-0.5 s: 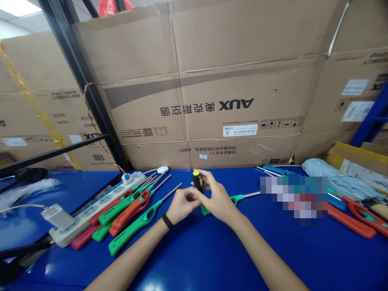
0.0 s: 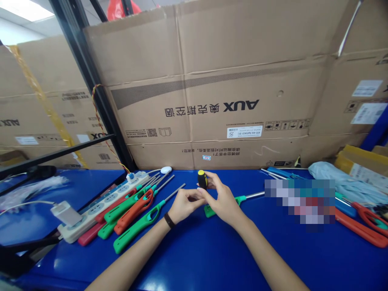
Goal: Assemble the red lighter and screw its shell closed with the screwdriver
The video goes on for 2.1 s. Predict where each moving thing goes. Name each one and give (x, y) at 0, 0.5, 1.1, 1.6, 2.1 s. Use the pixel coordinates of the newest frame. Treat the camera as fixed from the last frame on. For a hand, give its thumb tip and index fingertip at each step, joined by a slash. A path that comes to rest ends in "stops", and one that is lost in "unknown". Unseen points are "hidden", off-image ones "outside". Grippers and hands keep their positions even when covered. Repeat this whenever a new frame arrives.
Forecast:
left hand: (209, 199)/(207, 203) (212, 201)/(209, 204) (210, 201)/(207, 205) (211, 204)/(213, 205) (214, 208)/(214, 206)

